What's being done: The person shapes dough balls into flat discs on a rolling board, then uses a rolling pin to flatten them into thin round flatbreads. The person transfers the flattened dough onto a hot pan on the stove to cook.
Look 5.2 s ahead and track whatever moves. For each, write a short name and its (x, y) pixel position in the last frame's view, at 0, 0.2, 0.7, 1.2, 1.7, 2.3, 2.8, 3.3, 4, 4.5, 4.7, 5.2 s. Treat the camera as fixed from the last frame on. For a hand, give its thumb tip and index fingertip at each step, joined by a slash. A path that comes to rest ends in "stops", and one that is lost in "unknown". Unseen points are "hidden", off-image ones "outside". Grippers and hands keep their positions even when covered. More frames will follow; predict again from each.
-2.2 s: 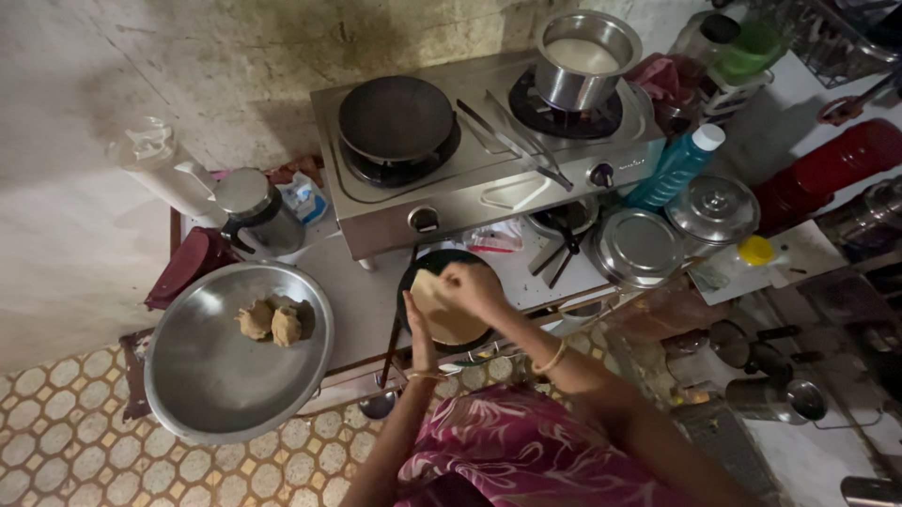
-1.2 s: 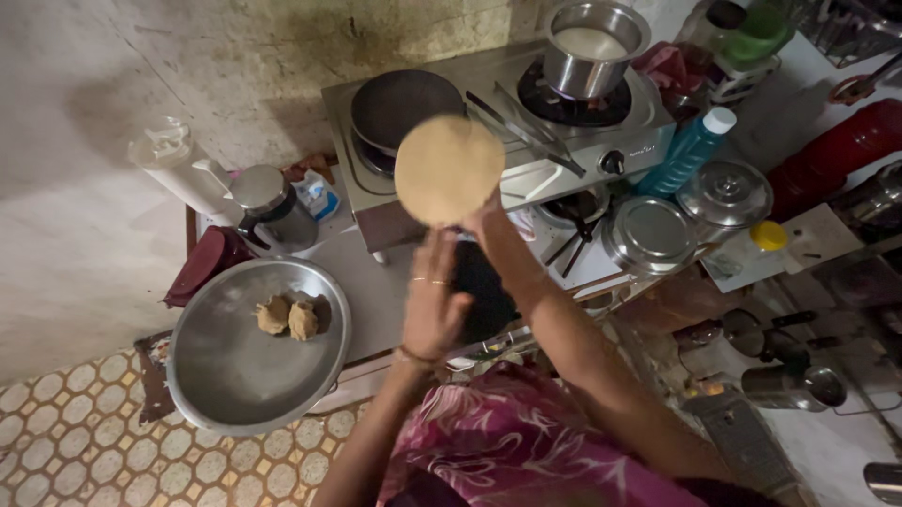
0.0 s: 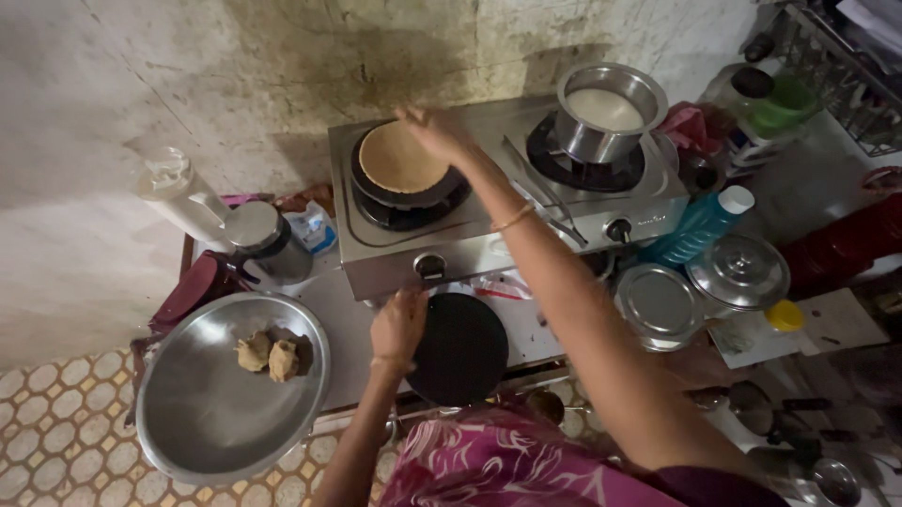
dough ball: (283, 361) (283, 361) (283, 361) (286, 353) (296, 353) (455, 335) (466, 325) (454, 331) (458, 328) (450, 337) (447, 332) (457, 327)
left hand: (424, 294)/(415, 297) (446, 274)/(433, 296) (447, 277)/(431, 283) (307, 329)/(302, 318) (304, 346)/(291, 334) (453, 324)/(439, 316) (420, 310)/(416, 298) (423, 316)/(424, 300) (413, 314)/(413, 302) stops
right hand: (401, 115)/(407, 115) (443, 120)/(448, 125) (476, 219)/(476, 213) (447, 331)/(450, 317) (454, 340)/(458, 323) (461, 321)/(464, 312) (445, 331)/(450, 310) (434, 339)/(450, 340) (472, 310)/(472, 304) (430, 340)/(444, 342) (427, 333)/(445, 338) (460, 310)/(467, 314)

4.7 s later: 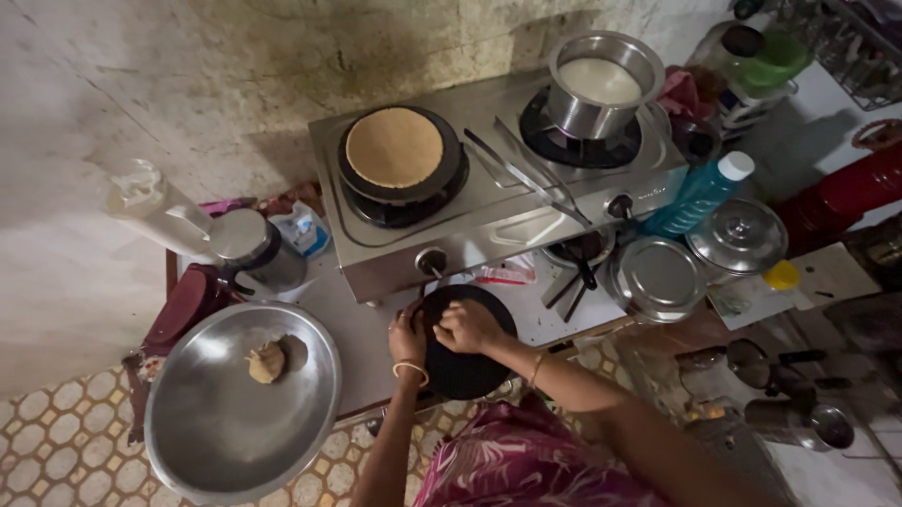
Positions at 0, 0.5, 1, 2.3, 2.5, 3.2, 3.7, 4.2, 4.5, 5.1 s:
dough ball: (457, 328) (466, 322) (472, 325) (476, 323) (476, 324) (477, 323) (475, 323) (476, 328) (473, 331) (461, 318)
left hand: (419, 310)/(418, 297) (414, 307)/(413, 297) (425, 306)/(421, 291) (456, 307)/(454, 298) (455, 307)/(454, 299) (455, 307)/(454, 300) (456, 307)/(452, 301) (437, 304)/(437, 295) (423, 300)/(421, 292) (422, 300)/(427, 292)
right hand: (435, 329)/(454, 333) (466, 303)/(473, 306) (453, 326)/(458, 318) (624, 209)/(634, 212) (624, 206)/(634, 208) (623, 204)/(633, 208) (638, 199)/(615, 221) (458, 326)/(464, 318) (451, 337)/(455, 322) (437, 323)/(449, 325)

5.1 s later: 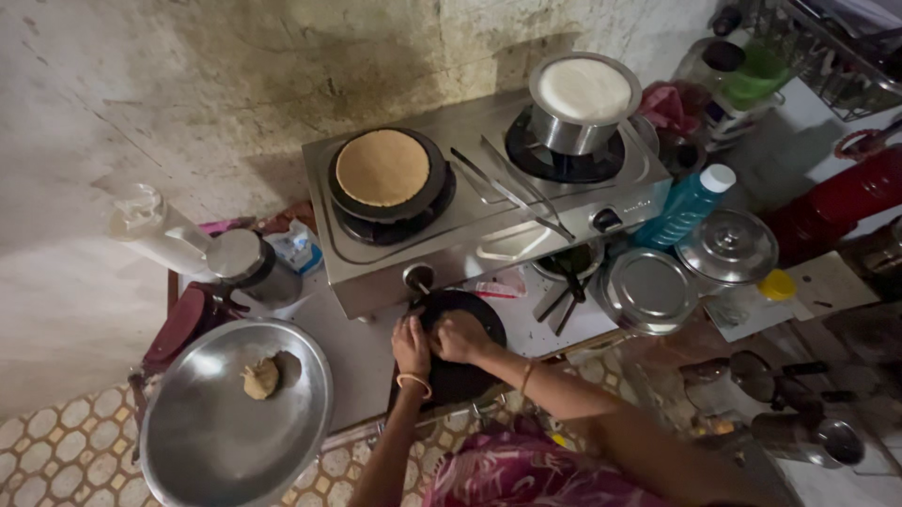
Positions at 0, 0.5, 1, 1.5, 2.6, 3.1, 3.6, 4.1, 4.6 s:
dough ball: (451, 334) (460, 342) (455, 352) (453, 347) (442, 337) (443, 342) (441, 344) (472, 346) (456, 342)
right hand: (430, 340)/(441, 342) (454, 331)/(459, 314) (439, 365)/(453, 363) (447, 318)/(455, 329) (432, 329)/(443, 341) (437, 340)/(438, 323) (431, 345)/(441, 347) (455, 342)/(471, 348) (454, 326)/(461, 311)

